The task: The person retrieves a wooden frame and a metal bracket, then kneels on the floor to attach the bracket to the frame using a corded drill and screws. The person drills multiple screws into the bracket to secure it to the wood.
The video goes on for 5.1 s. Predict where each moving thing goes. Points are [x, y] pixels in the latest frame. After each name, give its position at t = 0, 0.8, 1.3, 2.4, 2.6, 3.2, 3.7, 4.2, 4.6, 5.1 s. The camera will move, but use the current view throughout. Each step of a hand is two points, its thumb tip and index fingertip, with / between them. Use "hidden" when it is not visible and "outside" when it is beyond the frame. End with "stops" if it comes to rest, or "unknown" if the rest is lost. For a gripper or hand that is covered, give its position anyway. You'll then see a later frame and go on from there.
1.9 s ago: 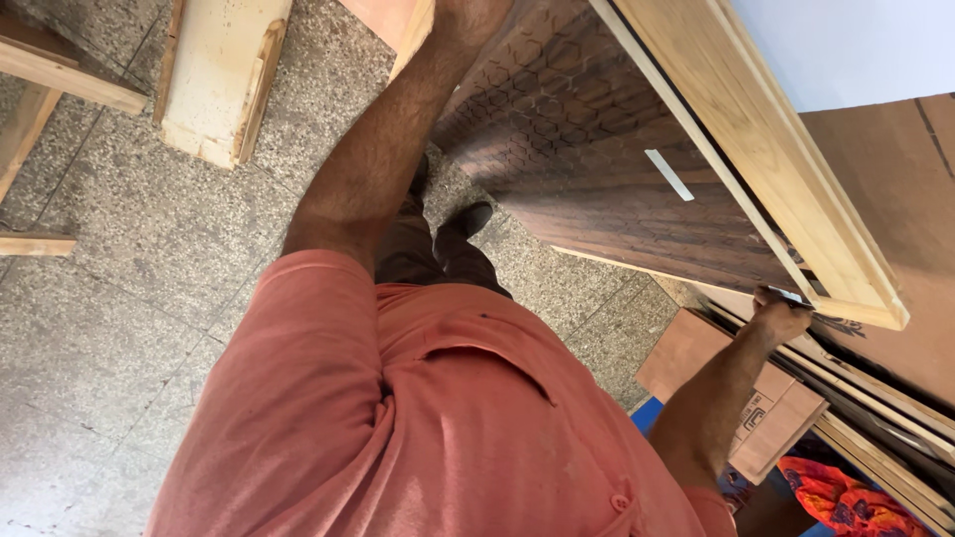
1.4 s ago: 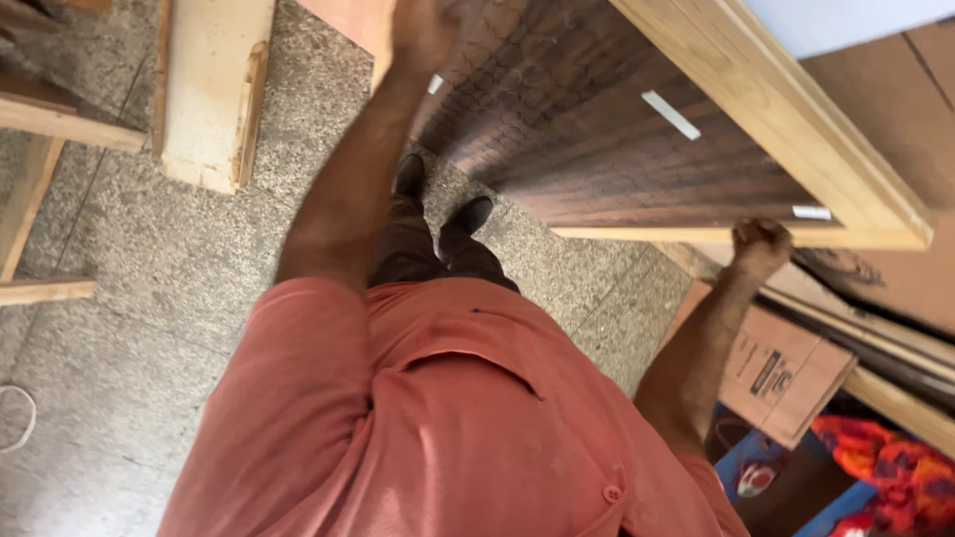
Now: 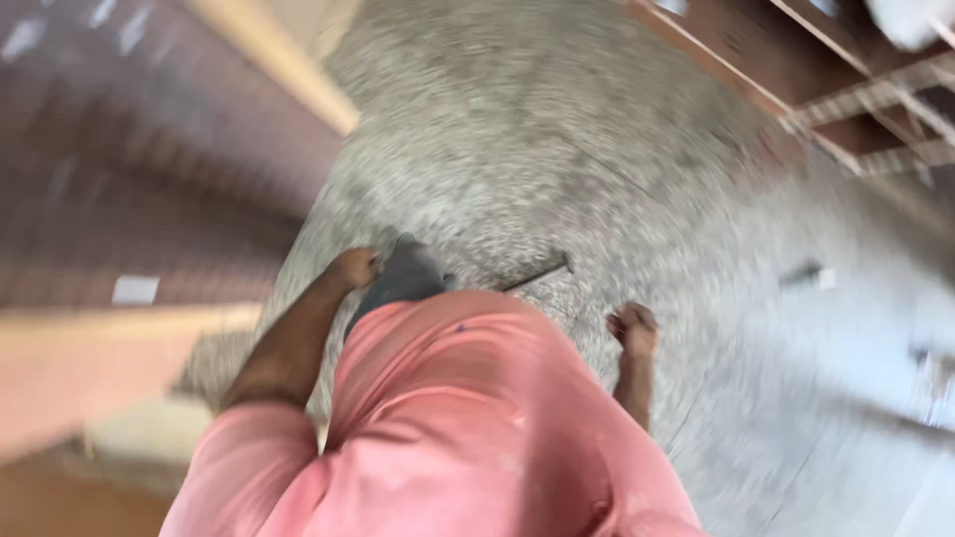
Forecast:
left hand: [384, 268]/[380, 261] [583, 87]/[585, 81] [708, 124]/[706, 122] outside outside outside outside [912, 212]/[896, 212] [875, 157]/[861, 157] [878, 185]/[844, 203]
right hand: [620, 303]/[623, 295] [708, 242]/[705, 247] [780, 267]/[778, 275] outside outside outside outside outside outside outside

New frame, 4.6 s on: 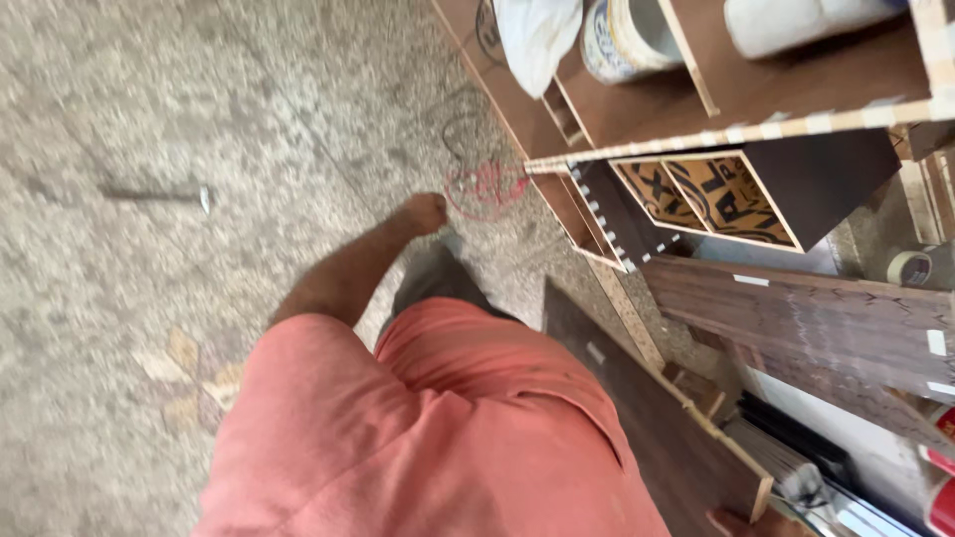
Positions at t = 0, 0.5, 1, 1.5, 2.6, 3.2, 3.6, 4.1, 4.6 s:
wood-framed door panel, brown and white: [657, 425] [463, 402] [281, 249] [137, 140] outside [214, 1] outside outside outside
left hand: [448, 219]/[444, 214] [422, 249]/[407, 257] [285, 179]/[280, 215] [190, 53]/[200, 61] outside outside outside outside outside
right hand: [699, 489]/[734, 470] [480, 499]/[519, 492] [165, 328]/[205, 324] outside [59, 39]/[92, 46] [96, 46]/[131, 57] [67, 84]/[125, 107] [48, 89]/[120, 132] outside

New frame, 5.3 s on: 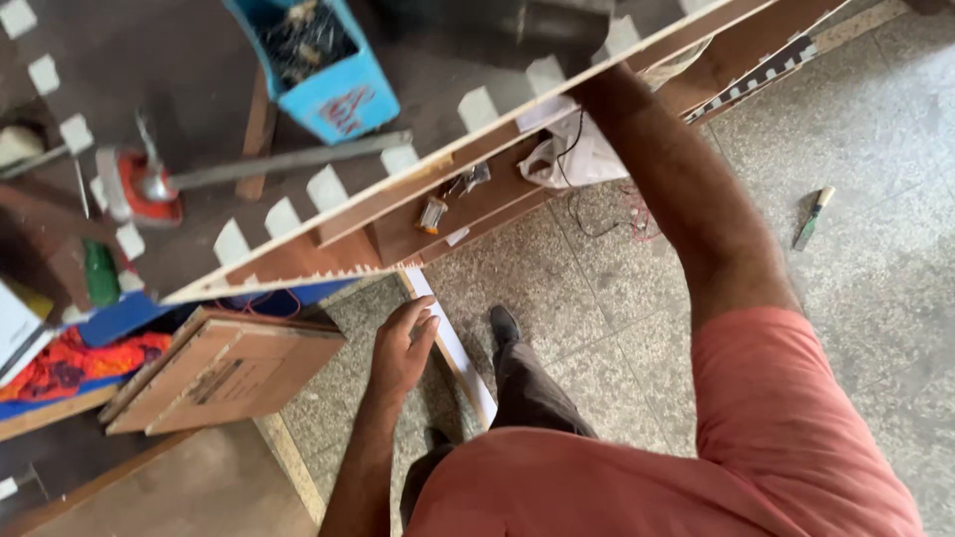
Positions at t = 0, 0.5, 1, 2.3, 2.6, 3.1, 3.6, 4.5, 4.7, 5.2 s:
yellow cardboard box of screws: [360, 193] [360, 193] [360, 193] [360, 193] [360, 193] hidden hidden hidden hidden [377, 128]
white paper packet: hidden hidden hidden [473, 183] [485, 331] [473, 521] outside outside outside outside
small white wrapper: hidden hidden hidden hidden hidden hidden hidden hidden outside [465, 82]
left hand: [436, 324]/[431, 301] [480, 92]/[471, 75] [459, 75]/[450, 65] [437, 176]/[454, 159] [494, 334]/[491, 325] [459, 502]/[464, 502] outside outside outside outside/[443, 528]

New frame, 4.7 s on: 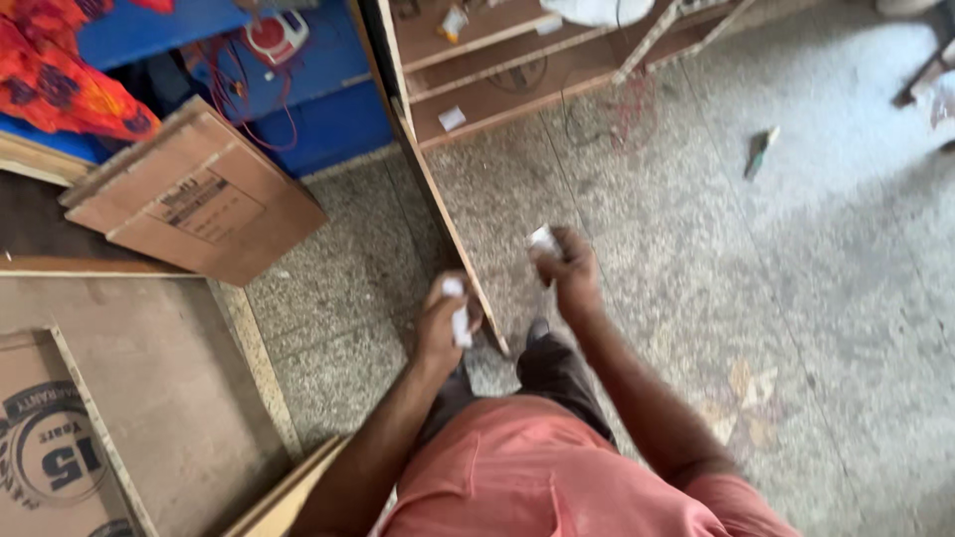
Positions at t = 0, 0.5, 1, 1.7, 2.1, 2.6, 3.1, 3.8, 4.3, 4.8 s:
yellow cardboard box of screws: hidden outside outside [606, 276] [568, 279] [532, 272] stops
white paper packet: [457, 313] [420, 352] [413, 347] [404, 340] [498, 370] [490, 363] [503, 314] [580, 317] [646, 304] [532, 290]
small metal catch plate: hidden hidden outside hidden hidden hidden hidden hidden [585, 303] [585, 303]
small white wrapper: [543, 240] outside outside hidden hidden hidden hidden hidden hidden hidden
left hand: [463, 297]/[467, 282] [446, 310]/[440, 301] [442, 252]/[441, 248] [454, 310]/[458, 306] [522, 331]/[527, 330] [500, 323]/[508, 319] [507, 316]/[512, 314] [552, 332]/[572, 330] [575, 350]/[580, 345] [587, 371]/[583, 365]
right hand: [534, 250]/[538, 237] outside outside [636, 324]/[636, 323] [595, 307]/[598, 308] [564, 283]/[564, 283] [567, 305]/[570, 299] [590, 346]/[588, 344] [643, 328]/[644, 322] [584, 363]/[588, 355]

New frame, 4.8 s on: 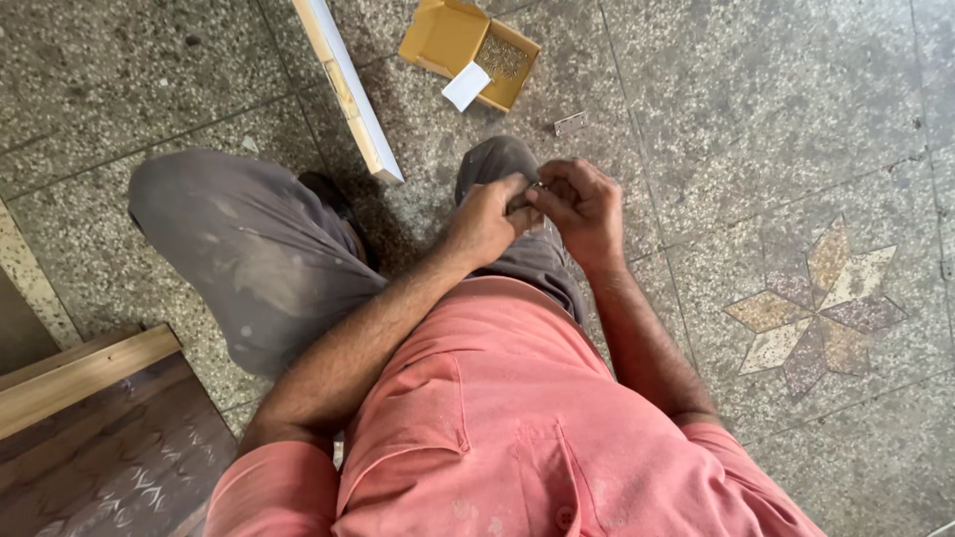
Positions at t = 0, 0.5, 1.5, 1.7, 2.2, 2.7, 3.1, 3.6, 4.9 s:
metal bracket: [525, 195] [532, 183] [457, 184] [431, 163] [395, 156] [371, 150] [425, 161] [438, 122] [154, 34]
left hand: [538, 207]/[531, 193] [534, 196]/[521, 187] [470, 193]/[465, 177] [440, 179]/[436, 130] [412, 175]/[416, 170] [411, 162]/[414, 154] [460, 163]/[455, 160] [454, 141]/[445, 151] [203, 50]/[191, 30]
right hand: [533, 190]/[544, 171] [545, 189]/[543, 151] [541, 76]/[540, 52] [509, 75]/[500, 57] [496, 79]/[501, 72] [478, 104]/[473, 88] [488, 183]/[489, 155] [600, 215]/[615, 204] [588, 222]/[609, 220]

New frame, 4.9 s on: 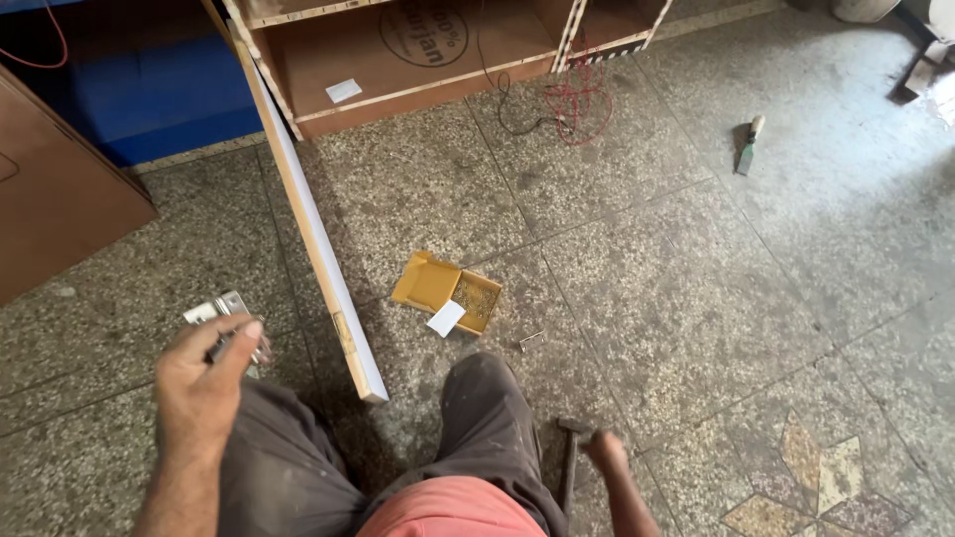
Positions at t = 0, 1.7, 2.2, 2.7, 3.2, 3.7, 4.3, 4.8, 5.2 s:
metal bracket: [224, 321] hidden hidden hidden [199, 215] [378, 267] [346, 344] [342, 351] [356, 360]
blue corded drill: hidden hidden hidden outside [675, 30] [669, 341] [644, 412] [632, 417] [636, 421]

